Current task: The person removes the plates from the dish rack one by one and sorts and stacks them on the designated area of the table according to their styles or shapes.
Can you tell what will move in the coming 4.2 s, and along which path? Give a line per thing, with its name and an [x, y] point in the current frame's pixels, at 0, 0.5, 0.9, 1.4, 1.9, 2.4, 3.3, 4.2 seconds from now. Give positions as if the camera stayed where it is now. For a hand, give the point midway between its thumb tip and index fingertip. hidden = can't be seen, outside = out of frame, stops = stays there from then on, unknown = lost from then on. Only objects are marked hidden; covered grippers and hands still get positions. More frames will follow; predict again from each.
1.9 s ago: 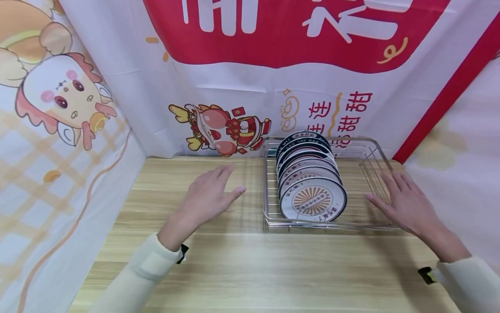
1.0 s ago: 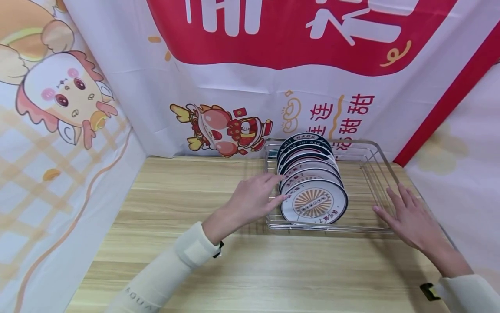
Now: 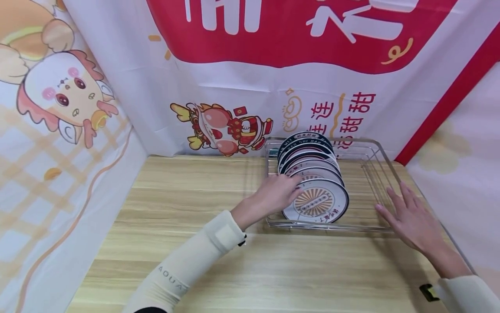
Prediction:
white plate with orange sunburst: [315, 202] [316, 205] [315, 205] [314, 189] [287, 162] [228, 146] [174, 163] [171, 173]
left hand: [299, 188] [300, 197] [300, 197] [295, 185] [265, 159] [209, 152] [156, 167] [154, 179]

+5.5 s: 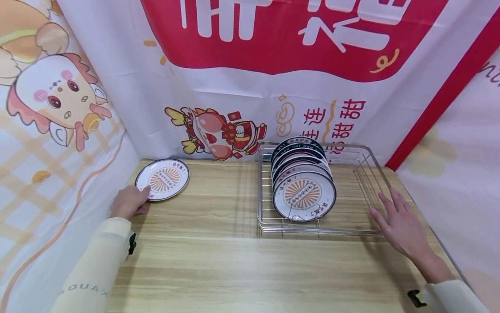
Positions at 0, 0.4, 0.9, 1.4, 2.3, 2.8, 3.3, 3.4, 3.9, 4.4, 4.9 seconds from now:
left hand: [142, 196] [135, 190] [150, 173] [197, 157] [262, 168] [284, 178] [289, 183] [288, 184] [290, 193] [288, 194] [284, 187]

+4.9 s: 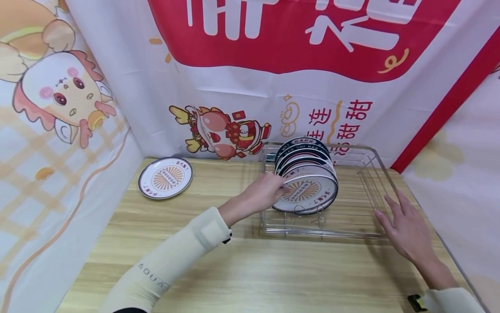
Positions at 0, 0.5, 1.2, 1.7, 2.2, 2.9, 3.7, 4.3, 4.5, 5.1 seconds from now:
white plate with orange sunburst: [303, 193] [299, 185] [265, 168] [230, 156] [194, 156] [160, 171] [154, 178] [156, 180] [158, 180] [163, 179]
left hand: [288, 188] [281, 184] [246, 169] [212, 168] [179, 168] [146, 180] [136, 187] [146, 190] [147, 192] [148, 197]

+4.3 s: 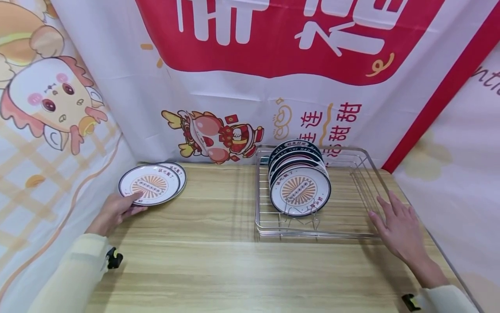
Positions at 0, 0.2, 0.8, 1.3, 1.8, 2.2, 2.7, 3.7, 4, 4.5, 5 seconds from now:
white plate with orange sunburst: [149, 185] [151, 185] [157, 184] stops
left hand: [138, 195] [140, 197] [141, 202] [139, 201] [134, 199] [132, 195] [150, 171] [242, 165] [262, 173] [279, 174] [285, 179]

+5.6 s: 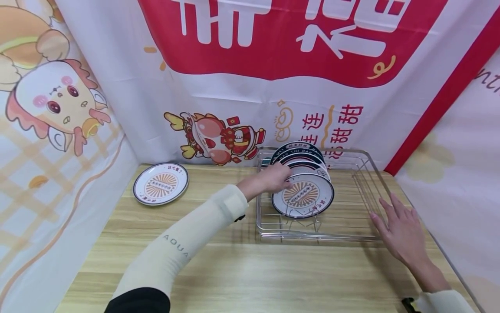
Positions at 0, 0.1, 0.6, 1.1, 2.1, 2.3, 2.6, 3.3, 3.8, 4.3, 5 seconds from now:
white plate with orange sunburst: [302, 195] [302, 195] [301, 193] [299, 185] [266, 173] [255, 172] [234, 172] [182, 162] [155, 171] [146, 181] [148, 184]
left hand: [286, 186] [286, 186] [283, 185] [282, 179] [246, 168] [234, 167] [214, 167] [159, 171] [137, 179] [129, 187] [130, 193]

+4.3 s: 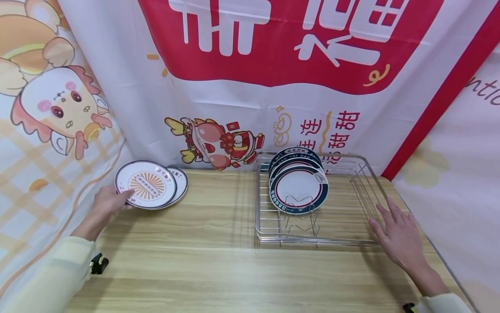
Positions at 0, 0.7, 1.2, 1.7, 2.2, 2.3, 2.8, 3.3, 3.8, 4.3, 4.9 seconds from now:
white plate with orange sunburst: [146, 185] [148, 189] [151, 189] [158, 188] stops
left hand: [128, 191] [129, 198] [136, 204] [141, 204] [139, 208] [140, 208] [134, 207] [135, 196] [153, 176] [200, 163] [262, 167]

